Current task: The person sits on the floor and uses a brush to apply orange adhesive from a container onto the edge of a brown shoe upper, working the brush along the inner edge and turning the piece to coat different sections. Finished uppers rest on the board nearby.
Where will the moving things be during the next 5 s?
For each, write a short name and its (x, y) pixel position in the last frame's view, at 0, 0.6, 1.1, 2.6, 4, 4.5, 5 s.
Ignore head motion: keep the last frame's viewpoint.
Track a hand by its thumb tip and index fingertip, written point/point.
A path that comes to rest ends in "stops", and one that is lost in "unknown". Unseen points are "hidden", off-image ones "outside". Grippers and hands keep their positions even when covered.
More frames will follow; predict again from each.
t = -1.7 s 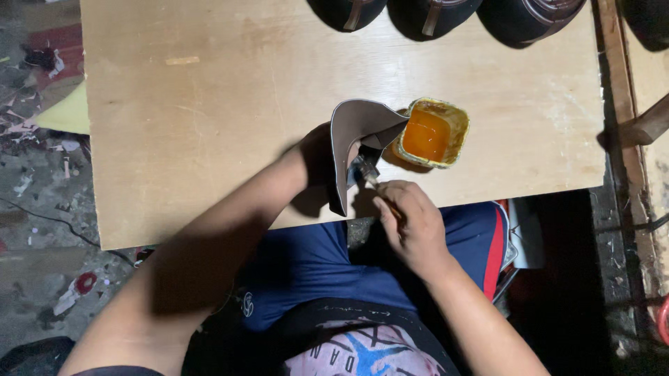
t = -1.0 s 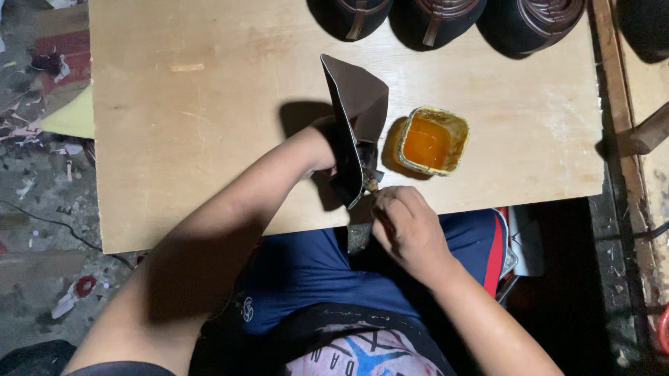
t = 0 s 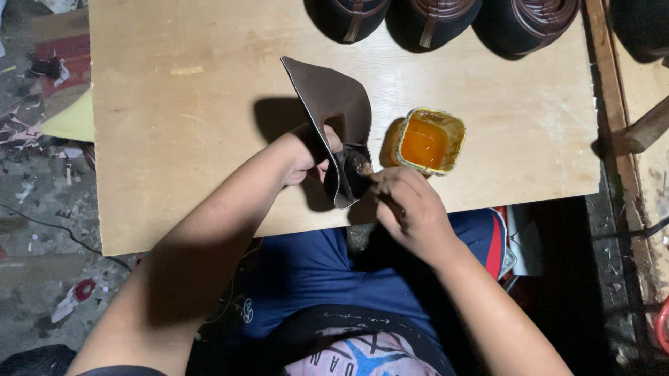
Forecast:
black shoe upper with brown lining: (334, 120) (323, 126) (309, 131) (328, 141) outside outside outside
orange-handled glue brush: (376, 180) (373, 177) (371, 188) (431, 149) hidden hidden (581, 163)
left hand: (341, 146)/(341, 151) (338, 148)/(341, 152) (330, 151)/(336, 151) (342, 164)/(352, 179) outside outside outside
right hand: (379, 203)/(380, 188) (382, 188)/(387, 179) (378, 197)/(380, 188) (399, 151)/(401, 152) unknown

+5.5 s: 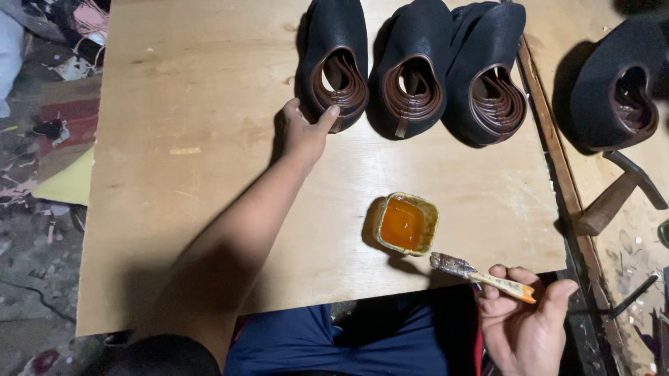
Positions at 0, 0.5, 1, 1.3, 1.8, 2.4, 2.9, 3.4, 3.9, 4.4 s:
black shoe upper with brown lining: (334, 65) (337, 114) (298, 195) (287, 204) (241, 188) (258, 199) (284, 209) (303, 216) (304, 219) (303, 214)
orange-handled glue brush: (483, 278) (411, 278) (388, 292) (377, 299) (334, 246) (350, 247) (367, 264) (404, 256) (438, 263) (471, 217)
left hand: (336, 108)/(299, 95) (302, 172)/(294, 140) (244, 205)/(251, 192) (303, 325)/(319, 298) (305, 249)/(313, 208) (312, 234)/(314, 222) (336, 249)/(352, 237) (353, 250)/(372, 229) (350, 245)/(361, 220) (352, 230)/(352, 206)
right hand: (575, 287)/(515, 283) (414, 243)/(399, 223) (314, 282)/(306, 249) (305, 284)/(299, 254) (319, 242)/(321, 240) (343, 246)/(339, 239) (358, 269)/(360, 243) (382, 253)/(391, 243) (425, 259)/(421, 248) (469, 216)/(476, 208)

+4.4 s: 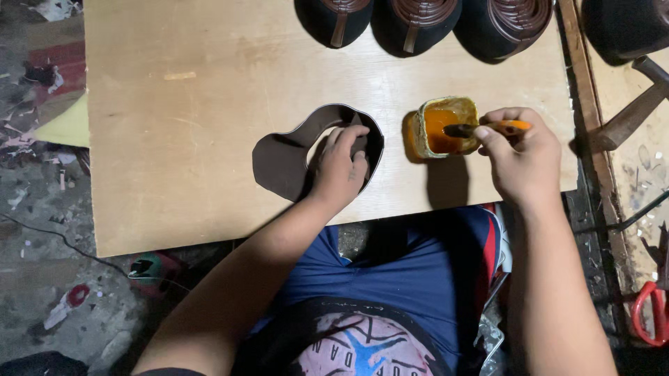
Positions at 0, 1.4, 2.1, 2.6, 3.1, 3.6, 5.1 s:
black shoe upper with brown lining: (308, 151) (299, 162) (293, 164) (286, 164) (284, 166) (282, 161) (287, 159)
orange-handled glue brush: (486, 128) (395, 150) (372, 153) (365, 158) (353, 162) (436, 142) (356, 137)
left hand: (359, 154)/(359, 128) (337, 147)/(331, 125) (331, 149)/(322, 123) (314, 151)/(318, 139) (309, 149)/(315, 146) (314, 143)/(315, 128) (322, 141)/(328, 131)
right hand: (484, 127)/(492, 119) (398, 155)/(405, 144) (376, 162)/(382, 150) (372, 163)/(374, 154) (358, 171)/(364, 161) (456, 146)/(458, 135) (355, 143)/(360, 132)

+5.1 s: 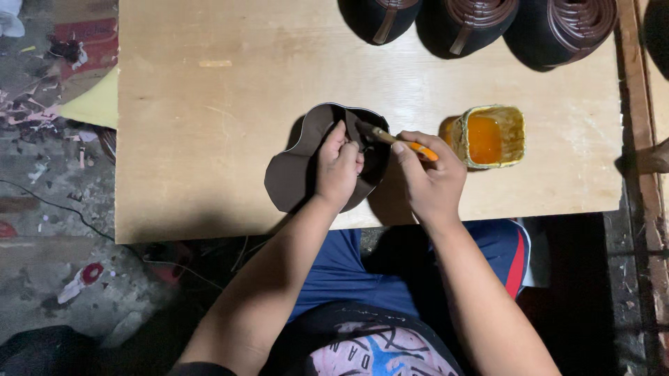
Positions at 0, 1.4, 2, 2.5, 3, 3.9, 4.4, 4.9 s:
orange-handled glue brush: (397, 142) (403, 145) (398, 154) (397, 151) (403, 153) (397, 161) (418, 159) (523, 154)
left hand: (355, 142)/(361, 131) (352, 141)/(351, 129) (348, 139)/(352, 141) (349, 141)/(355, 142) (355, 140)/(358, 141) (346, 144)/(347, 144) (353, 149)/(356, 140) (352, 149)/(353, 145)
right hand: (396, 147)/(402, 137) (405, 151)/(408, 143) (402, 157)/(403, 150) (398, 158)/(400, 150) (406, 160)/(407, 152) (404, 162)/(411, 158) (425, 154)/(429, 154) (528, 160)/(536, 161)

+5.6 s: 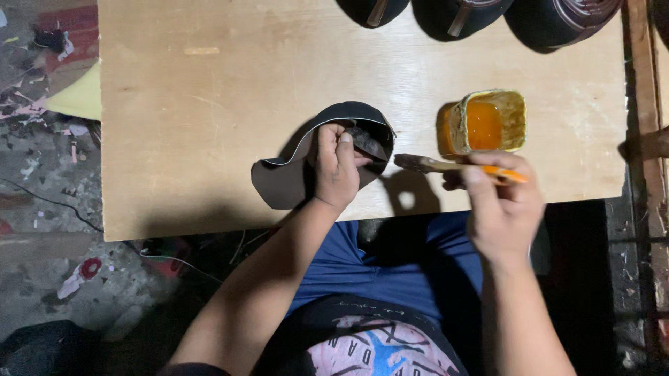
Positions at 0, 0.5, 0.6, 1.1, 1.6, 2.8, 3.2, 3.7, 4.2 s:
black shoe upper with brown lining: (316, 154) (315, 153) (315, 155) (319, 150) (314, 137) (318, 132) (316, 138) (317, 129) (341, 86)
orange-handled glue brush: (460, 169) (397, 156) (409, 165) (422, 142) (418, 161) (417, 171) (412, 174) (418, 170) (532, 126)
left hand: (347, 136)/(350, 132) (346, 138)/(349, 132) (346, 138)/(349, 131) (358, 131)/(361, 130) (379, 124)/(368, 141) (378, 124)/(366, 142) (378, 127)/(364, 145) (384, 130)/(370, 139) (391, 122)/(383, 127)
right hand: (471, 168)/(476, 157) (407, 168)/(416, 158) (414, 167)/(421, 160) (421, 146)/(431, 138) (417, 167)/(423, 159) (416, 177)/(423, 168) (412, 175)/(416, 168) (416, 174)/(422, 168) (526, 127)/(538, 128)

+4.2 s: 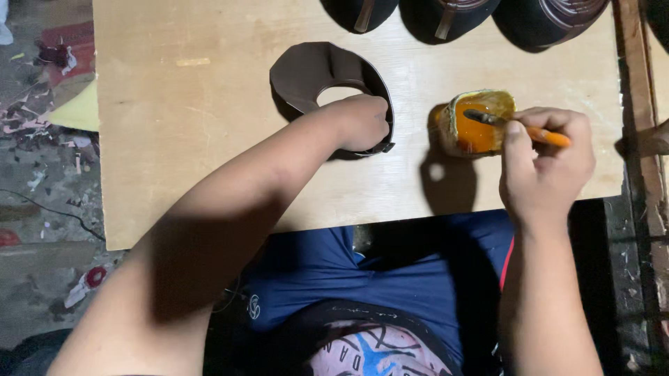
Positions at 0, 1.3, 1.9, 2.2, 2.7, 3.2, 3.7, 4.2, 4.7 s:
black shoe upper with brown lining: (329, 92) (341, 86) (332, 104) (337, 99) (334, 106) (329, 120) (331, 123) (342, 149) (341, 152)
orange-handled glue brush: (516, 127) (418, 158) (425, 156) (416, 145) (425, 146) (424, 164) (425, 164) (418, 185) (434, 189)
left hand: (380, 126)/(373, 131) (387, 133)/(386, 135) (389, 130)/(384, 133) (384, 130)/(383, 130) (391, 132)/(386, 130) (385, 140)/(381, 129) (388, 137)/(384, 129) (365, 151)/(366, 144) (364, 156)/(365, 147)
right hand: (511, 128)/(523, 130) (410, 174)/(416, 158) (418, 159)/(424, 150) (411, 167)/(415, 146) (420, 155)/(426, 149) (419, 172)/(426, 163) (421, 172)/(427, 166) (419, 193)/(426, 187) (439, 191)/(446, 192)

